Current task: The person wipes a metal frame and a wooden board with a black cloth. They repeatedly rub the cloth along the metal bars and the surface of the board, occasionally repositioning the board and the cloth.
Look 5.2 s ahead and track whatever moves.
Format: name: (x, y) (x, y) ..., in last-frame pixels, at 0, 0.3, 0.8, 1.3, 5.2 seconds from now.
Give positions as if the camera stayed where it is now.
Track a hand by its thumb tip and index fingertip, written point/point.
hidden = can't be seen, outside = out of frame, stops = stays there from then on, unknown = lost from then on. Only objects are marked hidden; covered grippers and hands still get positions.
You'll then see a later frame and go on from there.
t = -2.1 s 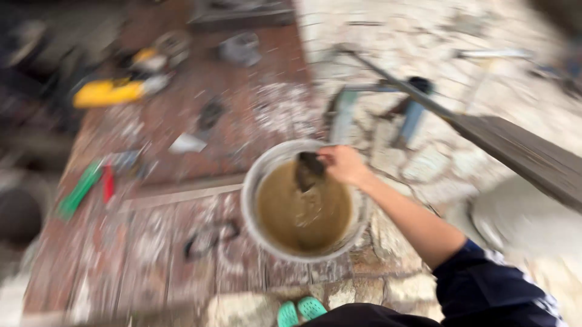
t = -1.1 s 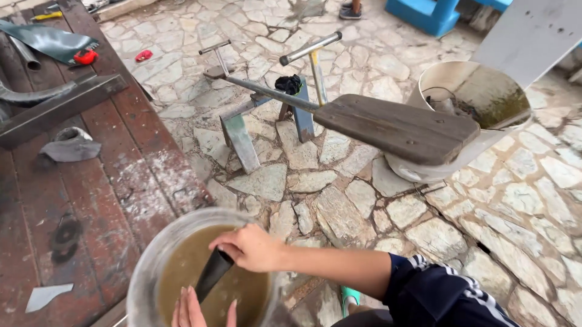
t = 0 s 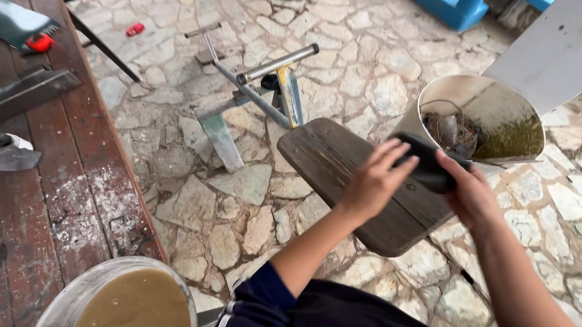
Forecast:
black cloth-like sanding sheet: (429, 163) (428, 164) (448, 140) (468, 115) (305, 100)
left hand: (401, 169)/(414, 155) (325, 129)/(326, 108) (294, 139)/(293, 131) (297, 155)/(294, 147) unknown
right hand: (441, 154)/(431, 154) (434, 174)/(458, 204) unknown

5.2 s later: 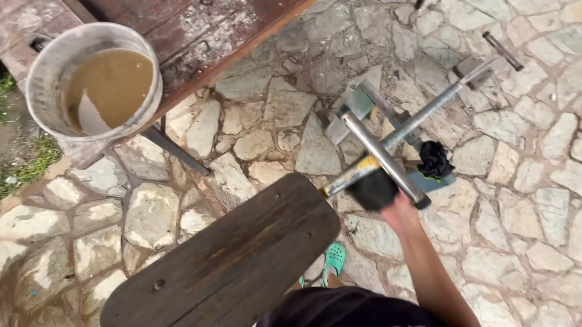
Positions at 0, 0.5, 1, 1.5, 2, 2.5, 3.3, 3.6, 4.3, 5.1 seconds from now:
black cloth-like sanding sheet: (374, 189) (365, 190) (363, 163) (386, 167) (382, 184) (358, 186) (355, 175) (361, 176) (356, 183) (391, 238)
right hand: (400, 169)/(388, 173) (376, 182)/(368, 181) (382, 161)/(369, 157) (403, 145)/(394, 148) (402, 146)/(390, 157) (367, 176)/(354, 176) (368, 174)/(359, 175) (375, 173)/(365, 172) (367, 175)/(356, 177) (402, 216)/(388, 223)

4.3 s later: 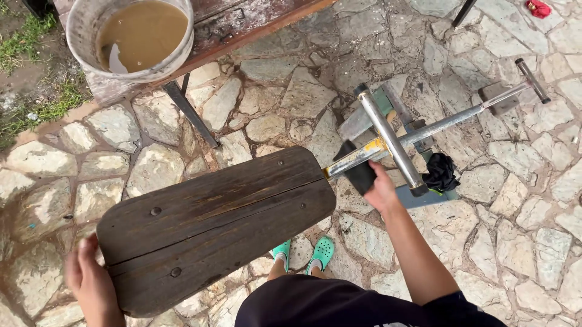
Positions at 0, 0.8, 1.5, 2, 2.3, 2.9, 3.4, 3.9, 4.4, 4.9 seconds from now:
black cloth-like sanding sheet: (356, 168) (378, 223) (344, 148) (367, 152) (359, 154) (356, 155) (357, 160) (376, 150) (347, 147) (357, 157)
left hand: (83, 244)/(96, 234) (376, 249)/(366, 220) (354, 178)/(349, 164) (389, 172)/(382, 155) (373, 171)/(370, 161) (375, 169)/(365, 155) (372, 179)/(362, 163) (391, 160)/(381, 144) (361, 164)/(355, 154) (376, 167)/(366, 157)
right hand: (368, 162)/(357, 163) (393, 206)/(379, 211) (447, 144)/(428, 136) (452, 126)/(424, 131) (458, 123)/(427, 130) (488, 129)/(454, 139) (499, 130)/(463, 141) (498, 132)/(463, 142) (493, 133)/(460, 147) (488, 138)/(456, 153)

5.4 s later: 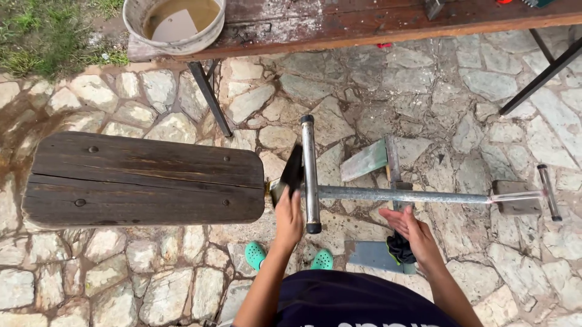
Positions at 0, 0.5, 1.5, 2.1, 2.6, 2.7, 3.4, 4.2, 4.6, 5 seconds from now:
black cloth-like sanding sheet: (290, 174) (292, 165) (293, 176) (285, 178) (293, 173) (279, 179) (277, 179) (290, 171) stops
left hand: (296, 191)/(298, 174) (295, 173)/(300, 190) (305, 185)/(304, 214) (290, 187)/(283, 163) (302, 184)/(300, 173) (286, 188)/(287, 180) (285, 185)/(284, 167) (296, 188)/(303, 179) (295, 186)/(296, 173) (299, 186)/(296, 175)
right hand: (408, 209)/(381, 212) (398, 212)/(373, 214) (394, 215)/(370, 219) (389, 219)/(367, 223) (392, 220)/(369, 225) (389, 218)/(366, 224) (385, 217)/(363, 224) (378, 217)/(356, 224) stops

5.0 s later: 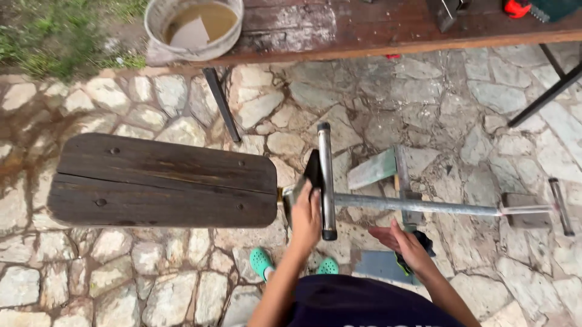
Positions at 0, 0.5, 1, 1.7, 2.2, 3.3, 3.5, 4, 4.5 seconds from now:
black cloth-like sanding sheet: (308, 176) (302, 173) (309, 176) (306, 176) (307, 173) (295, 182) (299, 177) (305, 183) (291, 184)
left hand: (314, 191)/(310, 181) (306, 188)/(307, 177) (316, 194)/(312, 181) (310, 192)/(317, 186) (314, 187)/(316, 205) (303, 189)/(297, 166) (309, 185)/(306, 165) (315, 196)/(316, 183) (300, 191)/(300, 174)
right hand: (392, 222)/(369, 231) (403, 222)/(374, 231) (402, 227)/(376, 236) (400, 232)/(380, 239) (397, 231)/(380, 238) (397, 232)/(383, 237) (392, 235)/(380, 240) (389, 234)/(378, 238) (385, 237)/(374, 239)

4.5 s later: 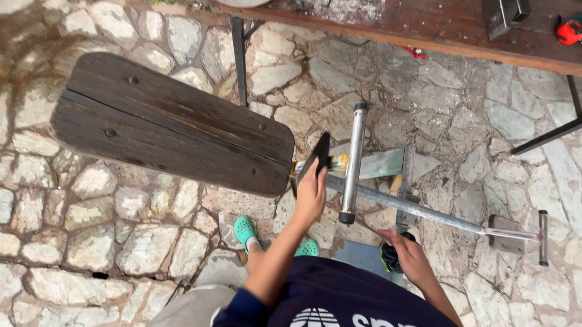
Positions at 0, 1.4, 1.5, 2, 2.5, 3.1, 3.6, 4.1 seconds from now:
black cloth-like sanding sheet: (315, 159) (296, 162) (303, 164) (314, 163) (307, 159) (302, 158) (328, 158) (314, 164)
left hand: (324, 168)/(325, 151) (308, 170)/(297, 161) (314, 170)/(320, 193) (326, 173)/(326, 160) (313, 172)/(314, 157) (308, 173)/(304, 150) (332, 171)/(335, 157) (319, 167)/(330, 173)
right hand: (393, 232)/(377, 232) (404, 234)/(391, 228) (402, 231)/(388, 227) (396, 237)/(384, 229) (390, 237)/(379, 228) (396, 244)/(389, 230) (394, 241)/(385, 229) (395, 245)/(387, 235)

